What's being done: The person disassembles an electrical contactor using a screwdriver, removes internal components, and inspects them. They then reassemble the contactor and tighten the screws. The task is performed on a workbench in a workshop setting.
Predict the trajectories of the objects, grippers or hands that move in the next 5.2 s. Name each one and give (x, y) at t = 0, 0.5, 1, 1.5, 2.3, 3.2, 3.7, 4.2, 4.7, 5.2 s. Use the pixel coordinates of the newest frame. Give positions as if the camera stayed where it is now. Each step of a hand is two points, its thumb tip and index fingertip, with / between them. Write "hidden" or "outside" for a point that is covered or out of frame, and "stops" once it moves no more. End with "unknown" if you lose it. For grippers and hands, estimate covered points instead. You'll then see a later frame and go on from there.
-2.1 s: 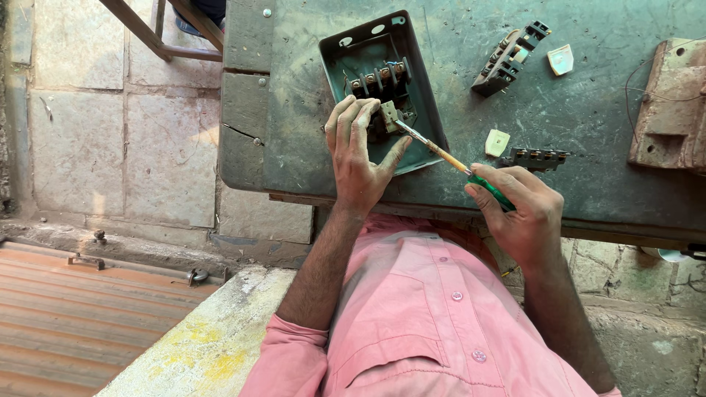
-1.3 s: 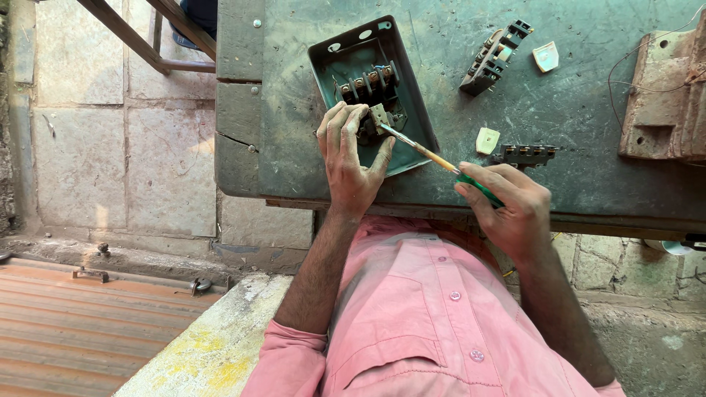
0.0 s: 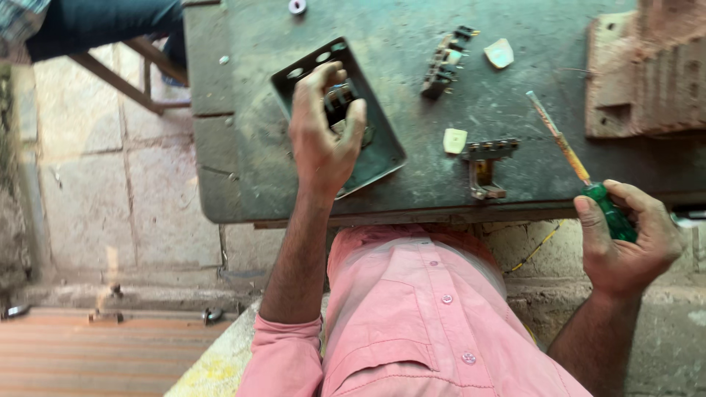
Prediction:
green-handled screwdriver: (580, 172) (565, 201) (565, 197) (563, 202) (500, 181) (516, 191) (521, 184) (519, 183) (521, 187) (541, 189)
black contactor block with white dial: (448, 62) (450, 49) (420, 49) (440, 52) (430, 106) (445, 117) (437, 119) (435, 125) (434, 129) (435, 137)
left hand: (356, 105)/(332, 68) (436, 60)/(441, 38) (396, 92)/outside (453, 72)/outside (400, 100)/(418, 40) (426, 137)/(440, 65) (416, 126)/(430, 57) (418, 131)/(429, 64) (413, 134)/(430, 70) (412, 139)/(436, 82)
right hand: (584, 205)/(611, 195) (572, 229)/(597, 223) (573, 224)/(597, 218) (570, 226)/(593, 220) (520, 210)/(532, 183) (532, 221)/(545, 192) (553, 216)/(548, 199) (538, 215)/(570, 198) (531, 219)/(570, 200) (548, 228)/(590, 206)

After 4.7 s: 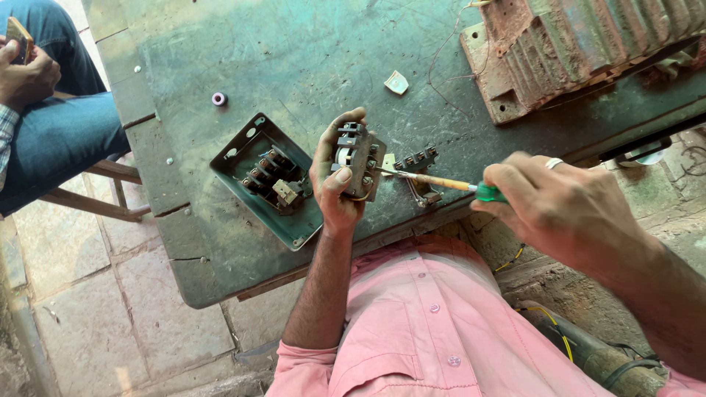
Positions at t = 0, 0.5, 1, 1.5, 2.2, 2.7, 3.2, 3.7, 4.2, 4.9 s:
green-handled screwdriver: (455, 184) (470, 181) (460, 172) (463, 179) (466, 181) (455, 183) (470, 182) (456, 221) stops
black contactor block with white dial: (359, 161) (361, 167) (365, 174) (366, 181) (367, 184) (363, 190) (369, 185) (372, 171) (363, 165) (367, 170)
left hand: (346, 170)/(347, 113) (346, 174)/(355, 121) (343, 182)/(358, 125) (351, 197)/(364, 130) (350, 198)/(364, 137) (352, 204)/(364, 146) (358, 194)/(369, 138) (350, 177)/(367, 128) (355, 175)/(354, 123) (365, 183)/(365, 127)
right hand: (473, 209)/(498, 181) (489, 212)/(515, 181) (485, 206)/(505, 178) (482, 210)/(507, 191) (492, 211)/(523, 180) (476, 212)/(515, 190) (493, 217)/(523, 184) (490, 250)/(499, 214) (493, 251)/(497, 217) (499, 250)/(504, 213)

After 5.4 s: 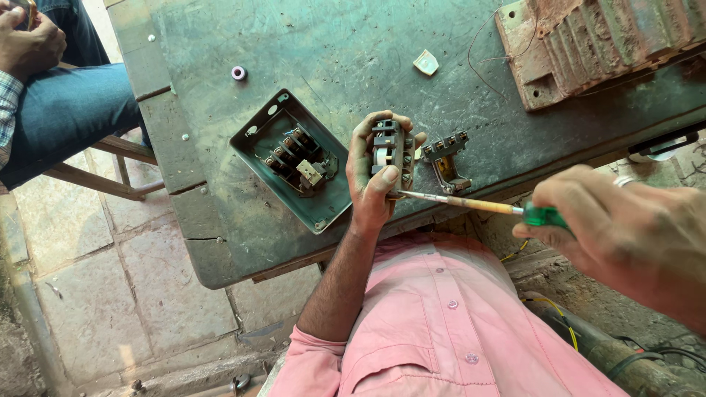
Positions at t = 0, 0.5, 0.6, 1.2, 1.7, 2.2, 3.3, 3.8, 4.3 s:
green-handled screwdriver: (492, 206) (497, 205) (496, 206) (512, 170) (477, 112) stops
black contactor block with white dial: (390, 154) (395, 155) (394, 154) (367, 159) (390, 161) (391, 164) (359, 206) (368, 220) (353, 229)
left hand: (393, 166)/(385, 111) (397, 163)/(389, 112) (396, 163)/(390, 112) (363, 163)/(355, 117) (390, 163)/(378, 120) (394, 171)/(380, 125) (342, 212)/(355, 158) (354, 227)/(376, 170) (335, 231)/(361, 178)
right hand: (521, 241)/(537, 198) (521, 237)/(551, 200) (518, 237)/(543, 198) (520, 194)/(538, 177) (437, 202)/(443, 182) (404, 206)/(412, 188) (408, 186)/(408, 173) (391, 200)/(394, 192) (414, 191)/(416, 181)

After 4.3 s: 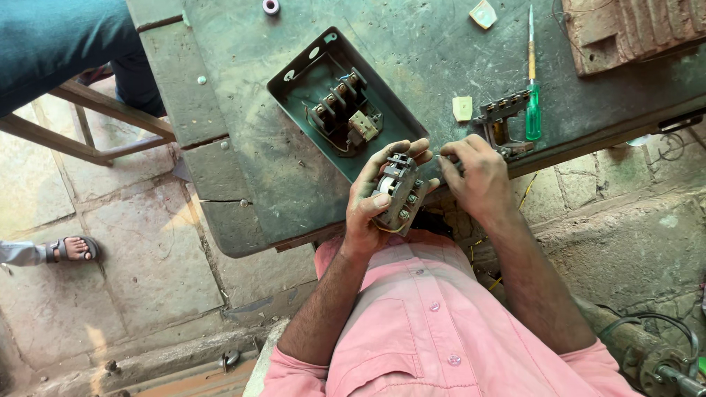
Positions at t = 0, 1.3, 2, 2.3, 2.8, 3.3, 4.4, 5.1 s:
black contactor block with white dial: (398, 194) (356, 184) (370, 179) (373, 180) (375, 182) (359, 183) (364, 182) (290, 203)
ribbed contactor cover: hidden hidden hidden hidden hidden hidden (385, 184) (313, 202)
left hand: (384, 195)/(404, 140) (331, 189)/(349, 129) (360, 188)/(359, 126) (367, 189)/(362, 127) (372, 192)/(365, 129) (347, 188)/(348, 132) (341, 192)/(352, 136) (263, 216)/(260, 161)
right hand: (442, 160)/(445, 149) (401, 182)/(397, 171) (400, 185)/(402, 173) (399, 184)/(403, 173) (397, 188)/(402, 175) (440, 167)/(445, 163) (381, 231)/(391, 152) (327, 243)/(306, 177)

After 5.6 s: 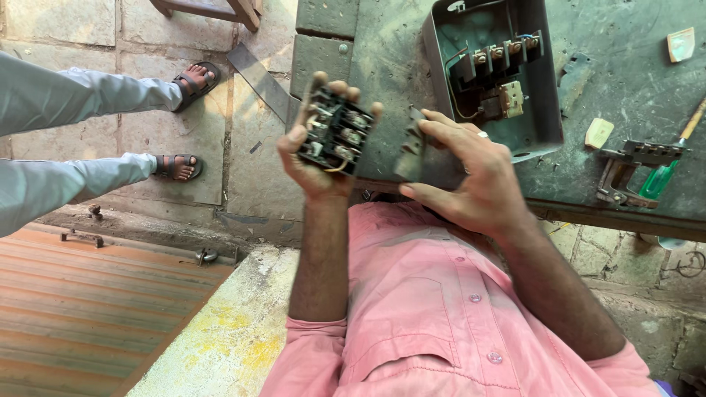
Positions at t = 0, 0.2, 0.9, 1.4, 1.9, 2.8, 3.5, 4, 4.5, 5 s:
black contactor block with white dial: (336, 132) (344, 131) (351, 155) (355, 99) (376, 90) (380, 102) (348, 112) (353, 112) (351, 114) (349, 117)
ribbed contactor cover: (411, 143) (456, 158) (486, 193) (487, 199) (494, 201) (506, 204) (556, 222) (600, 43) stops
left hand: (296, 130)/(320, 75) (302, 131)/(335, 77) (302, 153)/(350, 102) (377, 109)/(344, 51) (380, 108)/(385, 42) (387, 120)/(389, 60) (349, 118)/(349, 60) (354, 113)/(345, 50) (352, 109)/(336, 49) (349, 114)/(338, 59)
right hand: (406, 193)/(425, 125) (462, 200)/(461, 133) (531, 217)/(470, 180) (529, 225)/(471, 185) (532, 231)/(479, 186) (546, 233)/(488, 188) (540, 254)/(558, 197) (571, 143)/(590, 107) (508, 200)/(514, 176) (507, 162)/(519, 154)

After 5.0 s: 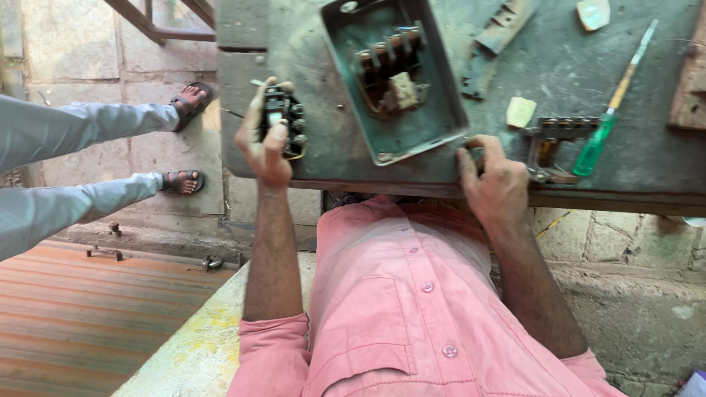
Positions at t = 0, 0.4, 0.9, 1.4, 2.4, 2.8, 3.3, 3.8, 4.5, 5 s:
black contactor block with white dial: (282, 121) (293, 130) (289, 127) (296, 126) (310, 121) (309, 121) stops
small short screw: (340, 107) (340, 107) hidden hidden (429, 85) (429, 84) (432, 83) hidden hidden hidden
left hand: (277, 119)/(268, 69) (268, 127)/(281, 79) (267, 129)/(272, 78) (278, 130)/(280, 79) (301, 126)/(295, 78) (300, 127)/(296, 78) (300, 125)/(295, 75) stops
right hand: (461, 150)/(473, 140) (484, 140)/(492, 128) (363, 114)/(360, 112) (371, 106)/(370, 101) (445, 80)/(446, 76) (442, 80)/(451, 76) (444, 83)/(451, 74) (434, 66)/(473, 83) (440, 71)/(473, 90) (440, 71)/(467, 83)

